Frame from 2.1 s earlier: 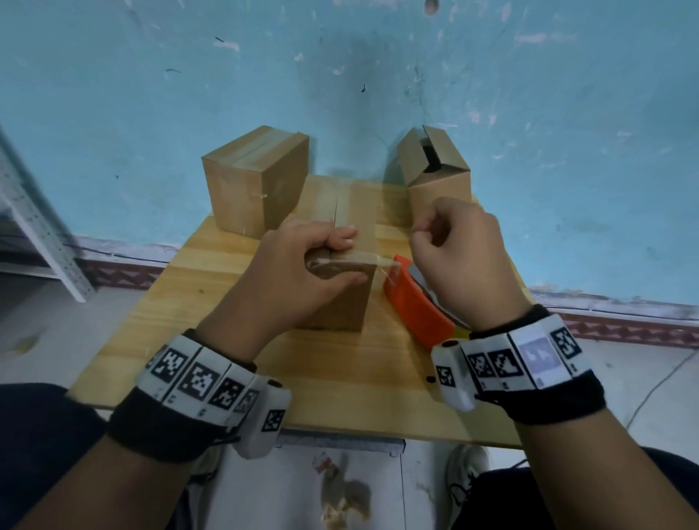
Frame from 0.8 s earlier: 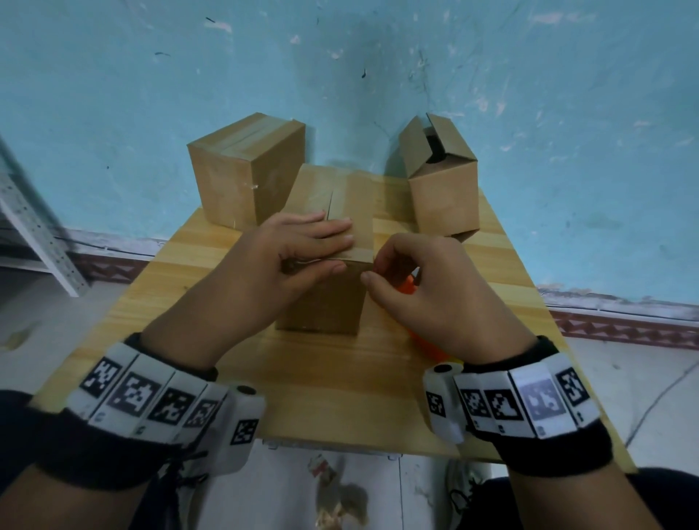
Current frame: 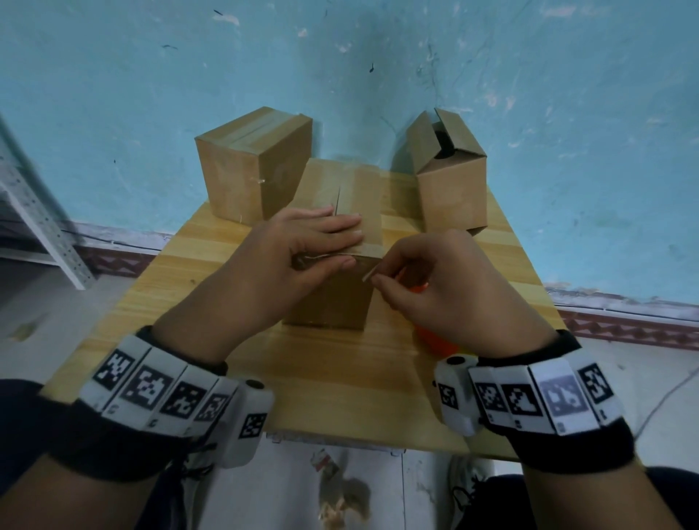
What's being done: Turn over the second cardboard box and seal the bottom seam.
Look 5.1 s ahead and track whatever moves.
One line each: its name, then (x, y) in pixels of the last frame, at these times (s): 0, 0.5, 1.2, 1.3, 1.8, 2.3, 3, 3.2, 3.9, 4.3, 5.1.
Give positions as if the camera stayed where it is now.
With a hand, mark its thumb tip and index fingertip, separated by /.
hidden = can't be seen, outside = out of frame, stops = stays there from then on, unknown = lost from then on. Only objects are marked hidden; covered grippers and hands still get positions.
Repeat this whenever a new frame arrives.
small taped cardboard box: (336, 245) (336, 247) (335, 247) (335, 245) (324, 246) (320, 245) (321, 248) (315, 251) (317, 248) (317, 247) (314, 238)
left hand: (353, 263)/(365, 227) (354, 262)/(364, 226) (355, 270)/(359, 224) (350, 270)/(361, 224) (326, 261)/(342, 230) (288, 271)/(290, 237) (279, 266)/(287, 235) (275, 276)/(287, 247) (298, 281)/(273, 258) (288, 281)/(272, 250) (284, 251)/(296, 234)
right hand: (376, 275)/(374, 282) (362, 268)/(385, 260) (358, 277)/(371, 295) (363, 278)/(372, 299) (346, 275)/(342, 221) (355, 272)/(348, 228) (360, 272)/(350, 228) (357, 275)/(345, 231) (349, 262)/(347, 220) (349, 263)/(348, 220) (373, 257)/(352, 220)

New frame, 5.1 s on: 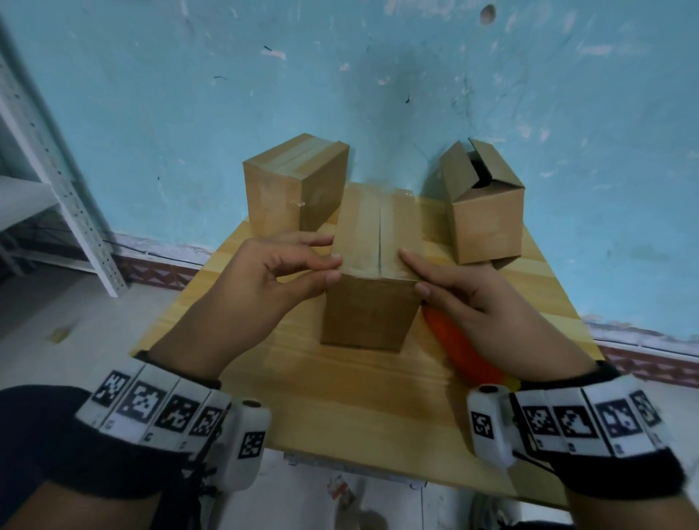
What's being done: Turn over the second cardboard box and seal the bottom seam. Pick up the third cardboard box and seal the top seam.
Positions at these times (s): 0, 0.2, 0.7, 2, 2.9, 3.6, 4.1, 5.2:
small taped cardboard box: (374, 268) (371, 269) (374, 271) (358, 224) (330, 183) stops
brown cardboard box with flaps: (484, 203) (484, 203) (484, 203) (484, 203) (479, 186) (487, 170) (483, 179) (384, 300)
left hand: (334, 276)/(345, 260) (331, 270)/(338, 267) (345, 280)/(335, 279) (327, 279)/(306, 206) (339, 296)/(347, 290) (331, 299)/(342, 298) (337, 284)/(351, 281) (337, 252)/(352, 219)
right hand: (419, 286)/(398, 249) (411, 292)/(392, 253) (397, 288)/(393, 258) (382, 252)/(387, 230) (449, 174)/(438, 165) (478, 171)/(507, 145) (540, 149)/(542, 158) (456, 324)/(448, 257)

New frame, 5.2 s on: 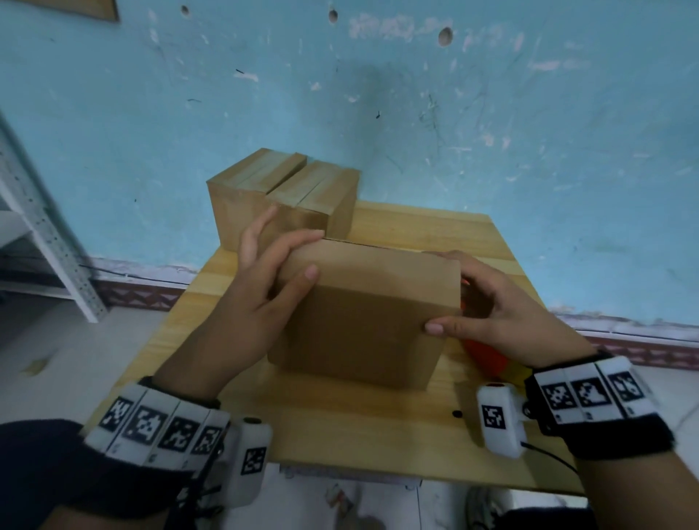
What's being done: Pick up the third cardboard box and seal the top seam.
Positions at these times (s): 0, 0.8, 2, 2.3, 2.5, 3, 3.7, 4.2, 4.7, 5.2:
orange tape dispenser: (484, 339) (484, 339) (515, 242) (435, 212) (404, 215) (397, 219) (402, 236) (425, 233) (419, 237) (416, 242)
left hand: (317, 271)/(329, 239) (332, 299)/(327, 237) (354, 321)/(353, 252) (353, 320)/(353, 253) (350, 305)/(351, 255) (315, 209)/(346, 212) (285, 246)/(287, 251) (261, 259)/(253, 267) (303, 289)/(310, 314) (322, 323)/(297, 239)
right hand: (431, 329)/(420, 268) (438, 336)/(420, 269) (550, 224)/(533, 231) (456, 163)/(446, 195) (419, 163)/(407, 206) (402, 164)/(415, 217) (394, 184)/(416, 234) (415, 188)/(448, 234) (413, 181)/(457, 233) (400, 188)/(456, 221)

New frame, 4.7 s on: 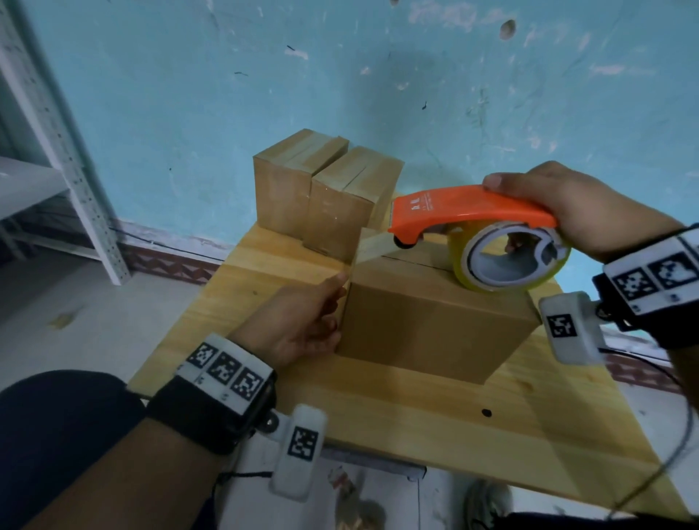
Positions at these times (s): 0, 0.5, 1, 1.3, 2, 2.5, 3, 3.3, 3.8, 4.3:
brown cardboard box with flaps: (431, 308) (433, 312) (435, 312) (442, 313) (451, 312) (460, 314) (448, 311) (443, 311) (442, 314) (435, 313)
orange tape dispenser: (489, 233) (484, 238) (530, 244) (570, 264) (579, 304) (616, 333) (625, 351) (585, 354) (573, 325) (539, 302)
left hand: (349, 273)/(350, 299) (370, 308)/(348, 223) (386, 314)/(377, 224) (382, 313)/(402, 252) (378, 316)/(401, 273) (385, 324)/(397, 272) (378, 314)/(387, 269) (381, 313)/(389, 269) (382, 317)/(388, 270) (378, 331)/(388, 273)
right hand: (482, 176)/(527, 233) (469, 182)/(524, 221) (524, 193)/(582, 230) (588, 225)/(618, 271) (593, 285)/(582, 314) (658, 309)/(643, 349) (649, 333)/(625, 359) (583, 320)/(605, 358) (543, 283)/(589, 316) (507, 274)/(562, 293)

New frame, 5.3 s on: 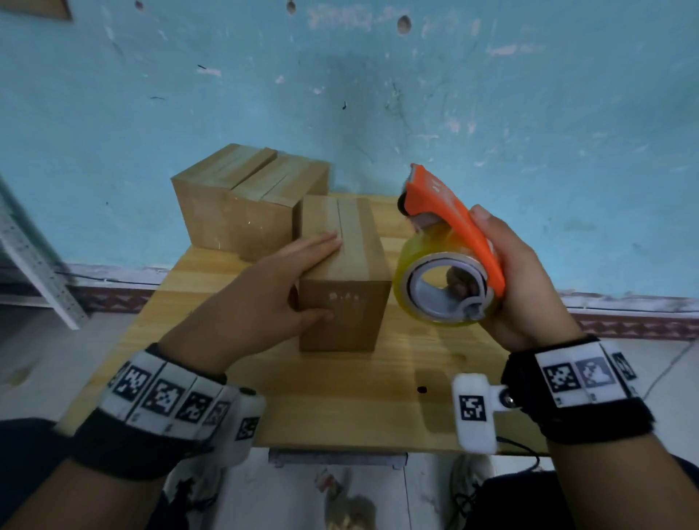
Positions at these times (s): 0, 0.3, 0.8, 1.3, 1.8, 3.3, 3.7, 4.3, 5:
brown cardboard box with flaps: (344, 273) (345, 268) (320, 270) (320, 270) (320, 270) (320, 270) (320, 270) (320, 270) (327, 274)
orange tape dispenser: (448, 254) (438, 242) (414, 272) (400, 264) (412, 266) (458, 271) (452, 276) (446, 296) (424, 318)
left hand: (330, 319)/(342, 234) (327, 298)/(330, 231) (312, 239)/(334, 247) (329, 252)/(354, 253) (311, 261)/(345, 264) (229, 264)/(241, 265) (258, 271)/(259, 279) (299, 314)/(291, 318) (333, 309)/(350, 252)
right hand: (479, 208)/(441, 221) (449, 195)/(425, 221) (423, 226)/(435, 277) (421, 222)/(434, 271) (423, 224)/(433, 272) (469, 232)/(475, 275) (460, 241)/(462, 279) (449, 263)/(454, 304) (429, 292)/(425, 324)

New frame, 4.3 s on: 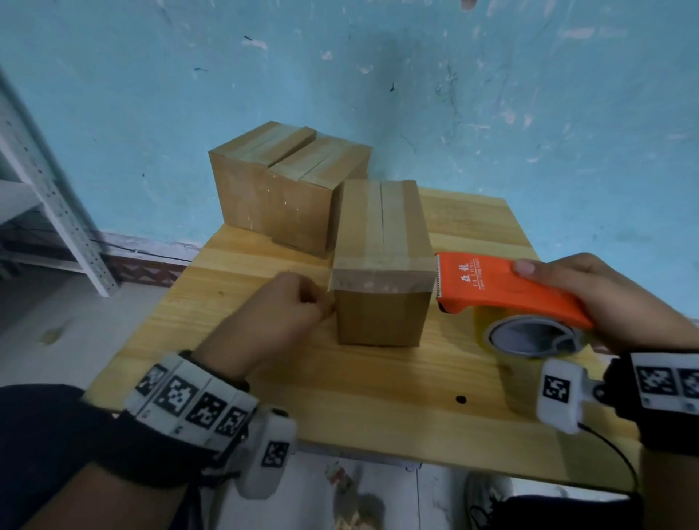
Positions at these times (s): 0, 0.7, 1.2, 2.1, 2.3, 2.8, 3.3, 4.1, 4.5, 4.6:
brown cardboard box with flaps: (381, 264) (380, 265) (381, 268) (364, 262) (364, 261) (359, 257) (356, 256) (360, 259) stops
orange tape dispenser: (516, 303) (489, 325) (554, 334) (470, 293) (467, 295) (460, 301) (453, 305) (466, 324) stops
left hand: (337, 305)/(328, 308) (375, 304)/(400, 243) (378, 305)/(400, 248) (370, 295)/(394, 238) (367, 296)/(391, 239) (361, 293)/(384, 234) (370, 257)/(390, 234) (388, 280)/(386, 236) (361, 290)/(386, 239) (365, 303)/(386, 240)
right hand: (516, 265)/(515, 311) (490, 295)/(477, 330) (547, 308)/(550, 343) (423, 264)/(490, 269) (416, 260)/(484, 280) (423, 271)/(483, 285) (451, 303)/(480, 314) (389, 287)/(394, 284) (374, 278)/(391, 285) (373, 278)/(395, 288)

